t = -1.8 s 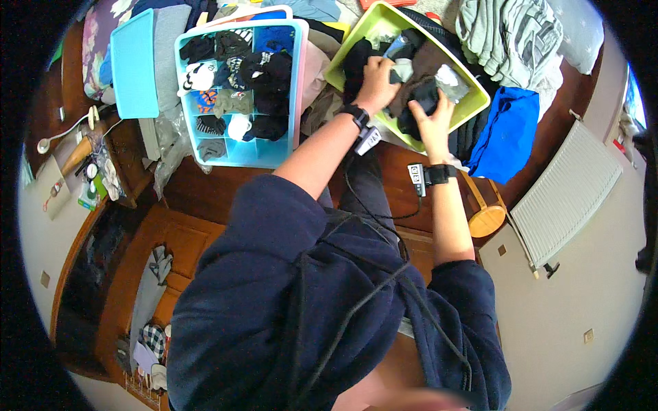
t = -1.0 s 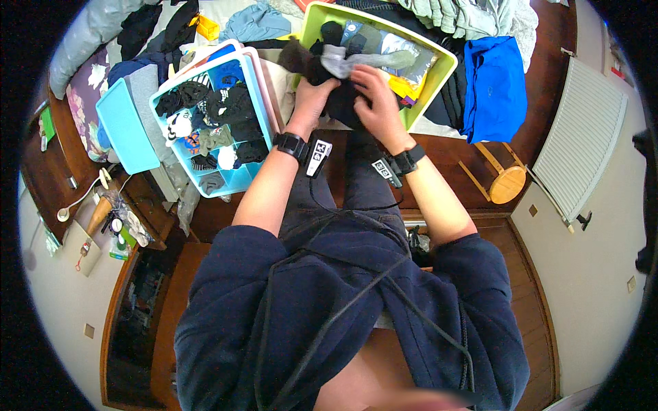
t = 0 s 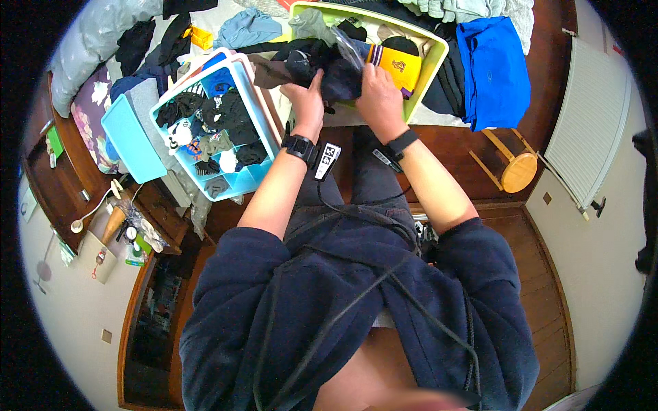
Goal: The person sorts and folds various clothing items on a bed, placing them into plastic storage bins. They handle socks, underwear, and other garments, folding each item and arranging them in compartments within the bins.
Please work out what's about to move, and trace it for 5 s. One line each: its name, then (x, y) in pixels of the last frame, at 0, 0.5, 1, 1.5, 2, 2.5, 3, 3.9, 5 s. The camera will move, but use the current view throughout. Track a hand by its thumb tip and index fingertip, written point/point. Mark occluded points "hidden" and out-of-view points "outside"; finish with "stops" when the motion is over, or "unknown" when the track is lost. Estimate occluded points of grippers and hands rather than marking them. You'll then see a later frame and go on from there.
lime green plastic bin: (372, 60) (372, 60) (372, 60) (372, 60) (372, 60) (372, 60) (372, 60) (376, 61) (430, 99)
yellow socks with purple label: (395, 68) (395, 68) (381, 57) (392, 79) (409, 122) (398, 154) (412, 158) (407, 145) (366, 252)
packaged gray socks with blue label: (350, 49) (347, 40) (343, 46) (360, 78) (365, 74) (365, 74) (365, 74) (365, 74) (377, 101)
white swim cap with blue logo: hidden hidden hidden hidden hidden hidden hidden (405, 54) (347, 155)
bunch of dark socks: (314, 68) (308, 47) (303, 52) (320, 48) (337, 48) (326, 43) (324, 44) stops
left hand: (315, 73)/(295, 71) (345, 64)/(303, 60) (342, 65)/(304, 58) (371, 69)/(352, 43) (367, 94)/(382, 69) (340, 82)/(326, 69) (380, 58)/(386, 40) (396, 72)/(396, 64) (380, 89)/(380, 78)
right hand: (365, 88)/(366, 76) (360, 93)/(359, 76) (396, 68)/(404, 63) (427, 101)/(437, 85) (457, 123)/(449, 108) (435, 133)/(422, 122) (418, 110)/(422, 113) (407, 100)/(411, 107) (441, 141)/(453, 153)

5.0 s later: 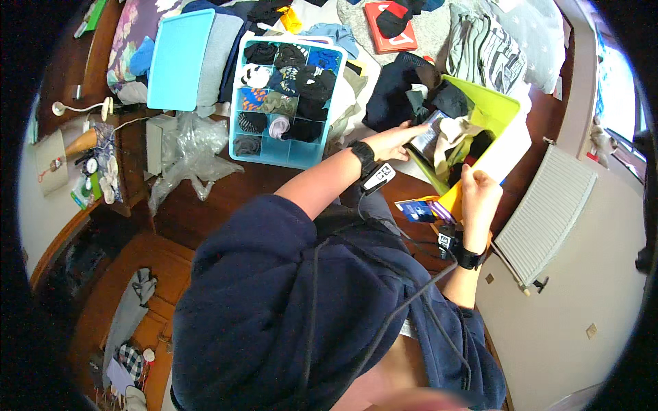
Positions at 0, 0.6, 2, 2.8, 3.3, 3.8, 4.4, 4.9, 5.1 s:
lime green plastic bin: (471, 139) (482, 118) (511, 157) (506, 162) (504, 164) (498, 164) (500, 173) (493, 163) (496, 162)
yellow socks with purple label: (434, 209) (470, 198) (477, 239) (475, 239) (475, 237) (468, 244) stops
packaged gray socks with blue label: (428, 134) (416, 82) (382, 60) stops
black and red socks: (471, 154) (471, 154) (448, 99) (427, 88) (414, 90) (402, 93) stops
gray sock: hidden hidden hidden (448, 113) (451, 94) (420, 76) stops
small black sock: hidden hidden (472, 164) (472, 164) (472, 164) (472, 164) (472, 164) (460, 127) (468, 125)
left hand: (425, 129)/(417, 126) (404, 100)/(408, 97) (444, 133)/(456, 122) (419, 102)/(421, 77) (427, 85)/(420, 79) (464, 144)/(461, 125) (451, 121)/(449, 117) (453, 155)/(443, 149) (453, 147)/(447, 143)
right hand: (468, 166)/(470, 179) (503, 160)/(508, 167) (517, 218)/(512, 226) (510, 221)/(504, 226) (509, 220)/(503, 222) (502, 224)/(497, 230) stops

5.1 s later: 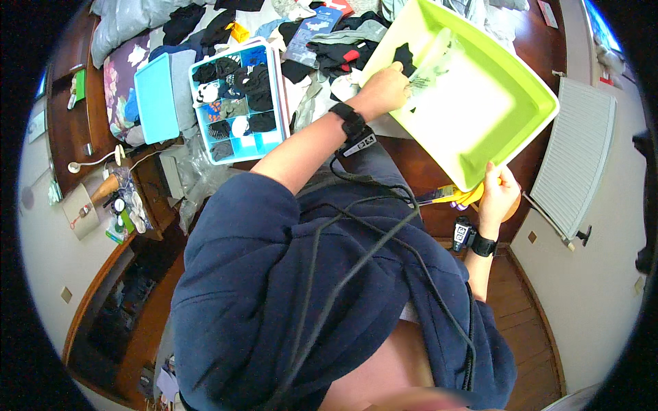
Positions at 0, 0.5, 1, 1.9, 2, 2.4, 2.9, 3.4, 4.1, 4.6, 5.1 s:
lime green plastic bin: (461, 90) (459, 100) (459, 97) (411, 43) (389, 42) (384, 45) (391, 50) (390, 52) (395, 49) (398, 47) (403, 42)
yellow socks with purple label: (452, 195) (449, 195) (450, 194) (437, 152) (427, 137) (421, 124) (426, 130) (428, 130) (430, 126) (433, 117) (437, 121)
clear plastic bag: (434, 64) (367, 20) (357, 17) (95, 304) (89, 343) hidden hidden hidden hidden (190, 273) (203, 249)
small black sock: (404, 60) outside hidden hidden hidden hidden hidden hidden hidden hidden hidden
left hand: (410, 91)/(404, 90) (332, 18)/(331, 18) (330, 25)/(333, 22) (229, 144)/(220, 118) (216, 173)/(205, 162) (116, 295)/(101, 292) (107, 356)/(92, 349) (110, 370)/(91, 373) (106, 363)/(83, 356) (211, 235)/(206, 234) (220, 241)/(223, 238)
right hand: (487, 162)/(487, 178) (484, 163)/(483, 178) (487, 161)/(486, 178) (471, 105)/(462, 104) (459, 92)/(451, 93) (440, 91)/(433, 97) (445, 101)/(439, 107) (447, 101)/(443, 111) (450, 97)/(445, 107) (447, 99)/(437, 115) (457, 96)/(456, 98)

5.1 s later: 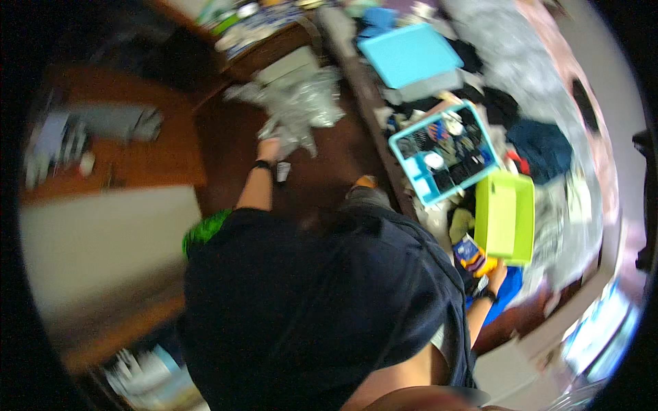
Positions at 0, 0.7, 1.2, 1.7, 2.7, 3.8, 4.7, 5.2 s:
lime green plastic bin: (505, 217) (491, 282) (469, 292) (479, 286) (468, 284) (453, 281) (460, 275) (465, 261)
yellow socks with purple label: (474, 257) (416, 312) (405, 322) (429, 325) (432, 328) (425, 325) (424, 314) (423, 298)
red box with white logo: hidden hidden (511, 175) (511, 175) (511, 175) (488, 172) (515, 174) (473, 256)
small gray packet: (490, 185) (490, 185) (485, 222) (477, 257) (480, 140) hidden hidden hidden
left hand: (280, 140)/(281, 142) (484, 165)/(493, 165) (463, 260)/(465, 259) (479, 253)/(482, 252) (493, 150)/(492, 151) (492, 157)/(487, 157) (528, 171)/(525, 164) (481, 252)/(486, 239)
right hand: (495, 257)/(492, 257) (454, 326)/(450, 322) (435, 330)/(431, 326) (455, 326)/(450, 324) (452, 324)/(448, 323) (443, 323)/(439, 322) (444, 314)/(441, 311) (446, 298)/(440, 296)

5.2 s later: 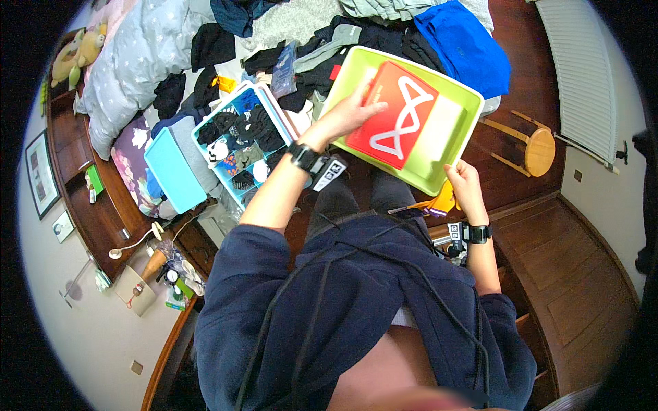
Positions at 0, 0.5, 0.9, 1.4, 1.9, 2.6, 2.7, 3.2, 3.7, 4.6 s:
lime green plastic bin: (403, 118) (380, 106) (400, 113) (414, 117) (413, 116) (405, 108) (406, 109) (407, 114) (441, 142) (430, 137)
yellow socks with purple label: (432, 204) (423, 193) (442, 192) (453, 194) (447, 192) (434, 182) (434, 182) (436, 189) (474, 213) (476, 202)
packaged gray socks with blue label: (285, 70) (285, 70) (285, 70) (280, 61) (293, 41) (376, 95) (379, 92) (376, 90) (400, 122) (400, 122)
red box with white logo: (393, 115) (412, 123) (394, 97) stops
white swim cap with blue logo: (349, 96) (349, 96) (349, 96) (349, 96) (349, 96) (349, 96) (349, 96) (349, 96) (356, 100) (326, 107)
left hand: (385, 108)/(373, 82) (408, 113)/(403, 98) (335, 52)/(336, 52) (286, 73)/(274, 70) (294, 53)/(279, 51) (363, 97)/(357, 83) (366, 105)/(365, 87) (372, 122)/(370, 120) (349, 111)/(343, 111) (314, 98)/(321, 95)
right hand: (446, 166)/(443, 170) (432, 155)/(431, 158) (448, 156)/(445, 160) (460, 161)/(456, 164) (456, 160)/(453, 159) (443, 148)/(441, 153) (441, 149)/(440, 152) (447, 156)/(442, 153) (484, 181)/(478, 177) (480, 166)/(475, 164)

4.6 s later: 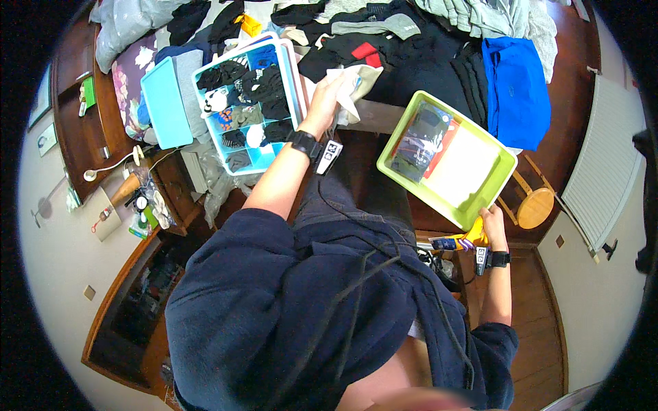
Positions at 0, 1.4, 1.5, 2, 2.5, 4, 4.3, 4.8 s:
lime green plastic bin: (446, 159) (386, 72) stops
yellow socks with purple label: (463, 239) (446, 205) (413, 270) (296, 371) (269, 279) (386, 51) (346, 63) (341, 69)
white swim cap with blue logo: (352, 86) (328, 129) (355, 133) (304, 128) (243, 139) (191, 232) (193, 243) (193, 252)
left hand: (343, 75)/(352, 73) (330, 106)/(341, 100) (356, 123)/(367, 109) (256, 163)/(265, 123) (198, 168)/(214, 147) (159, 254)/(164, 222) (163, 263)/(170, 230) (165, 272)/(171, 238)
right hand: (481, 208)/(477, 204) (443, 117)/(443, 83) (409, 135)/(409, 104) (384, 105)/(397, 133) (328, 95)/(312, 104) (422, 48)/(407, 41) (379, 54)/(373, 58) (367, 67)/(380, 60)

